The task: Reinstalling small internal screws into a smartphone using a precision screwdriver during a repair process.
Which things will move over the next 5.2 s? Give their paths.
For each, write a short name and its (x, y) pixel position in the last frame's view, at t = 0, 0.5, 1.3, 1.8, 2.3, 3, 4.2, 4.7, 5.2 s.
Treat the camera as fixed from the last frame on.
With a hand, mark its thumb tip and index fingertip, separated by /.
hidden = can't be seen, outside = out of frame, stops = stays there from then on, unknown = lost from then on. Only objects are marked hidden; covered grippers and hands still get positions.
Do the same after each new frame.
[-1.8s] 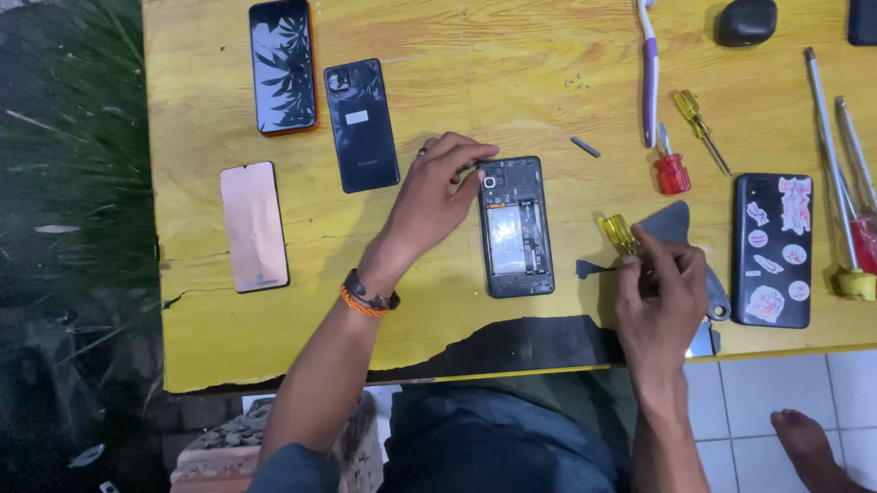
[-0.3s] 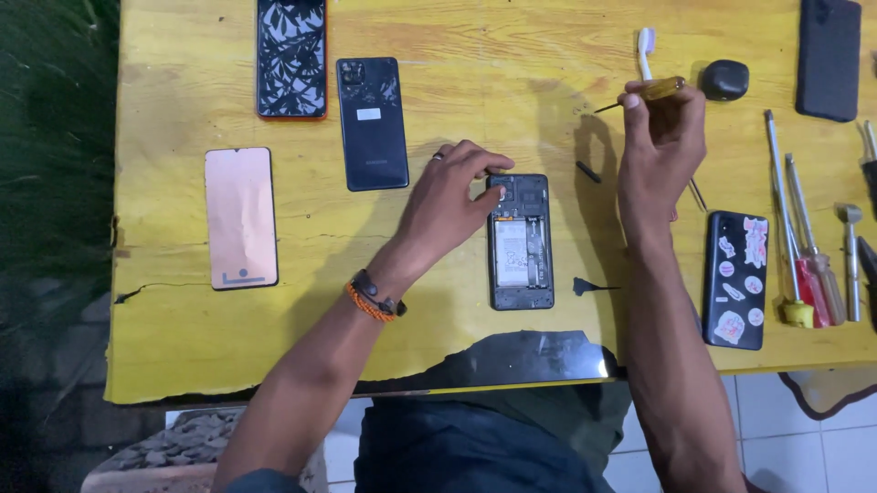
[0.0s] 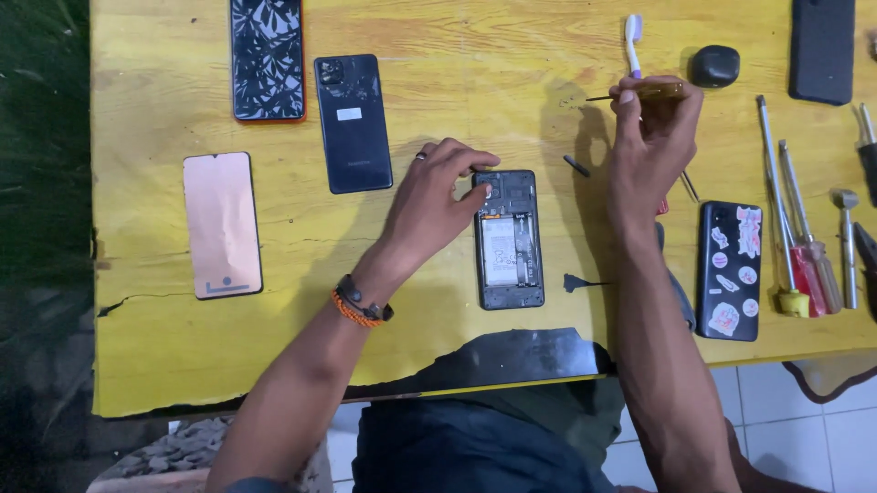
yellow-handled precision screwdriver: (637, 93) (639, 98) (635, 99) (633, 101) (666, 104) (644, 187) (565, 138) (574, 136) (579, 158)
small dark magnet bar: (577, 166) (577, 166) (577, 166) (577, 166) (577, 166) (577, 166) hidden (577, 166) (551, 208)
left hand: (487, 187)/(497, 163) (487, 188)/(496, 165) (487, 187)/(496, 164) (488, 187)/(495, 165) (487, 188)/(495, 165) (495, 182)/(512, 171) (492, 182)/(508, 168) (504, 187)/(517, 174) (542, 205)/(550, 191)
right hand: (629, 92)/(645, 83) (630, 94)/(646, 93) (629, 93)/(641, 97) (624, 96)/(638, 99) (650, 99)/(669, 98) (650, 176)/(644, 146) (554, 148)/(566, 127) (562, 139)/(570, 124) (566, 163)/(572, 149)

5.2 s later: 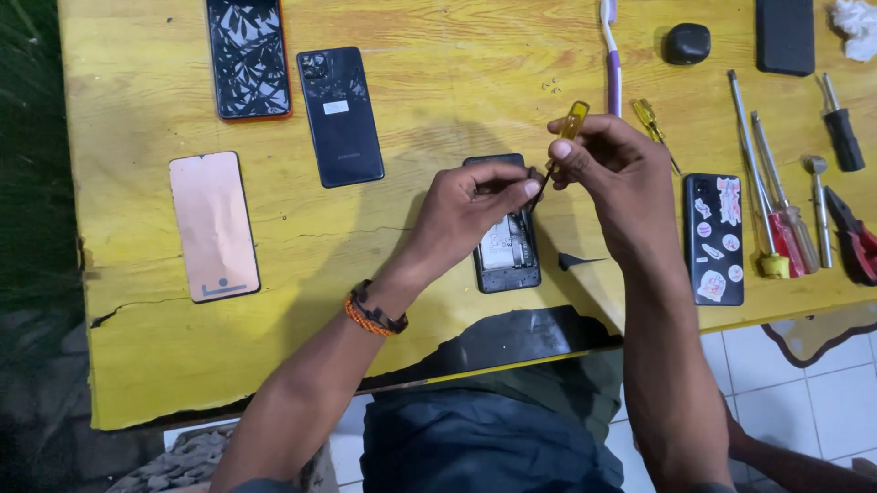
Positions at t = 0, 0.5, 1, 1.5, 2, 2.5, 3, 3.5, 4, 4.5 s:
yellow-handled precision screwdriver: (565, 137) (558, 141) (556, 142) (555, 151) (558, 154) (554, 155) (553, 155) (609, 139) (554, 224) (650, 97)
small dark magnet bar: (540, 189) (541, 186) (542, 187) (541, 193) (544, 200) (538, 203) (536, 206) (573, 174) (532, 255) (609, 128)
left hand: (532, 185)/(538, 172) (534, 189)/(541, 176) (535, 196)/(543, 182) (537, 201)/(544, 189) (535, 199)/(548, 192) (529, 204)/(542, 196) (534, 203)/(546, 195) (494, 178)/(500, 145) (486, 200)/(496, 151) (480, 192)/(496, 153)
right hand: (553, 143)/(557, 129) (549, 146)/(549, 129) (548, 146)/(547, 133) (556, 150)/(546, 139) (558, 151)/(547, 141) (549, 158)/(544, 145) (546, 161)/(547, 146) (607, 133)/(611, 113) (551, 222)/(552, 209) (651, 88)/(660, 82)

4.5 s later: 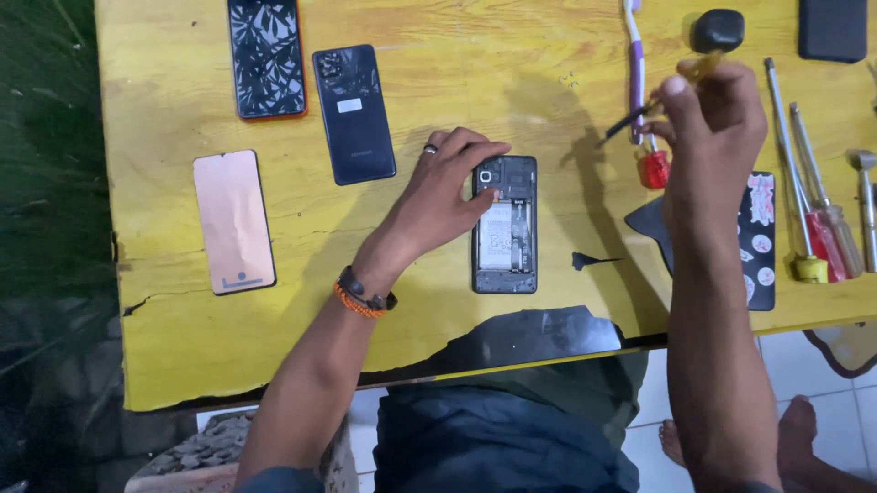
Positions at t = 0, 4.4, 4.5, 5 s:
yellow-handled precision screwdriver: (669, 90) (521, 127) (512, 126) (525, 132)
left hand: (493, 191)/(509, 151) (513, 162)/(512, 143) (512, 164)/(510, 147) (521, 167)/(515, 152)
right hand: (670, 81)/(681, 75) outside outside outside

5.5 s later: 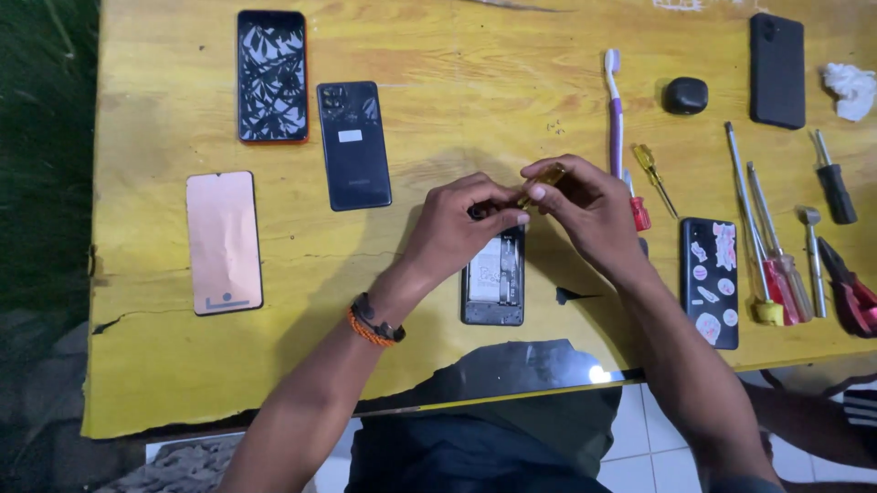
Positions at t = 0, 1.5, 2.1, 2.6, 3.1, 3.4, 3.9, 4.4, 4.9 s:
yellow-handled precision screwdriver: (534, 186) (626, 119) (627, 119) (610, 137) (585, 154) (586, 154) (644, 126) (653, 126) (658, 123)
small dark magnet bar: hidden (594, 126) (594, 126) (573, 149) (547, 170) (548, 169) (607, 135) (617, 133) (623, 130)
left hand: (527, 214)/(522, 193) (496, 183)/(504, 175) (496, 184)/(506, 177) (505, 194)/(508, 176) (519, 203)/(520, 177) (511, 198)/(516, 185) (539, 163)/(541, 163) (514, 205)/(513, 206) (519, 181)/(519, 183)
right hand: (532, 187)/(531, 169) (640, 101)/(630, 104) (641, 103)/(632, 107) (629, 117)/(616, 121) (601, 138)/(592, 138) (602, 137)/(592, 137) (667, 109)/(653, 114) (679, 106)/(664, 110) (686, 105)/(671, 110)

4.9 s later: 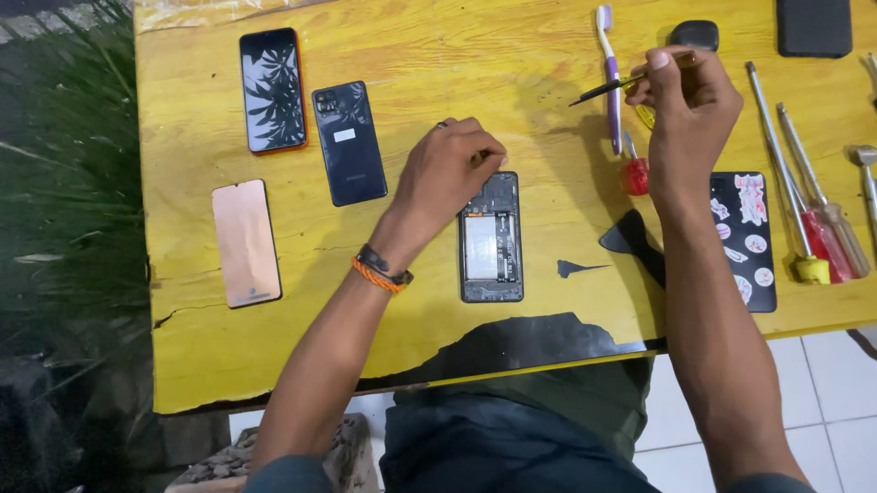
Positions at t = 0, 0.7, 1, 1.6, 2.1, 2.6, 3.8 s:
yellow-handled precision screwdriver: (634, 78) (566, 154) (556, 157) (552, 157) (548, 159) (550, 152) (535, 150)
small dark magnet bar: (599, 90) (529, 168) (524, 171) (521, 171) (519, 171) (520, 164) (515, 164)
left hand: (502, 158)/(503, 160) (497, 192)/(491, 182) (500, 192)/(492, 182) (499, 194)/(493, 182) (497, 190)/(491, 181) (500, 194)/(494, 170) (486, 213)/(491, 182)
right hand: (659, 54)/(647, 61) (575, 137)/(573, 132) (562, 142)/(563, 140) (558, 142)/(560, 141) (551, 145)/(559, 139) (560, 133)/(567, 134) (534, 134)/(538, 130)

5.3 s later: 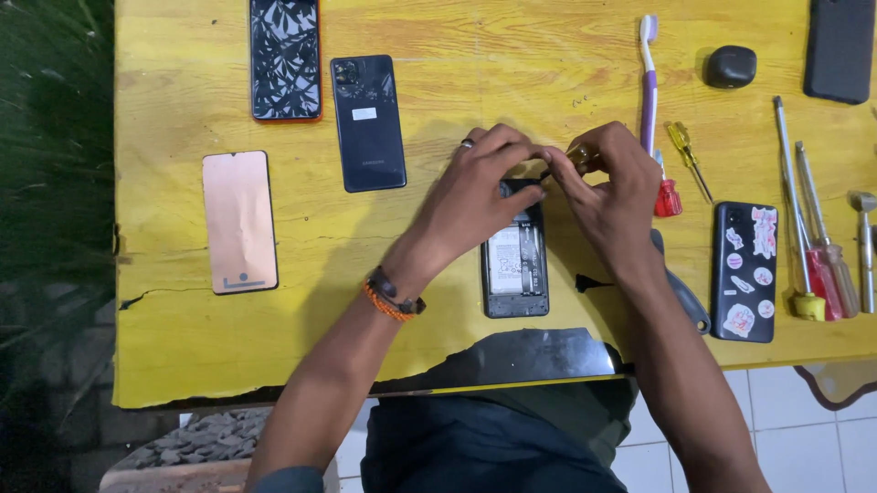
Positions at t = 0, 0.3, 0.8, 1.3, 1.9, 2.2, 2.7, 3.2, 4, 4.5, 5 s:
left hand: (539, 195)/(541, 161) (551, 167)/(555, 171) (559, 165)/(559, 160) (560, 167)/(561, 164) (554, 161)/(558, 171) (566, 173)/(564, 166) (566, 168)/(565, 164) (557, 163)/(565, 165) (560, 167)/(566, 163) (560, 167)/(564, 159) (563, 166)/(565, 167)
right hand: (548, 146)/(578, 156) (548, 146)/(578, 139) (561, 146)/(581, 132) (564, 145)/(584, 132) (571, 148)/(572, 127) (566, 149)/(591, 136) (564, 150)/(587, 138) (566, 150)/(586, 133) (561, 150)/(576, 134) (565, 149)/(587, 139) (565, 148)/(581, 134)

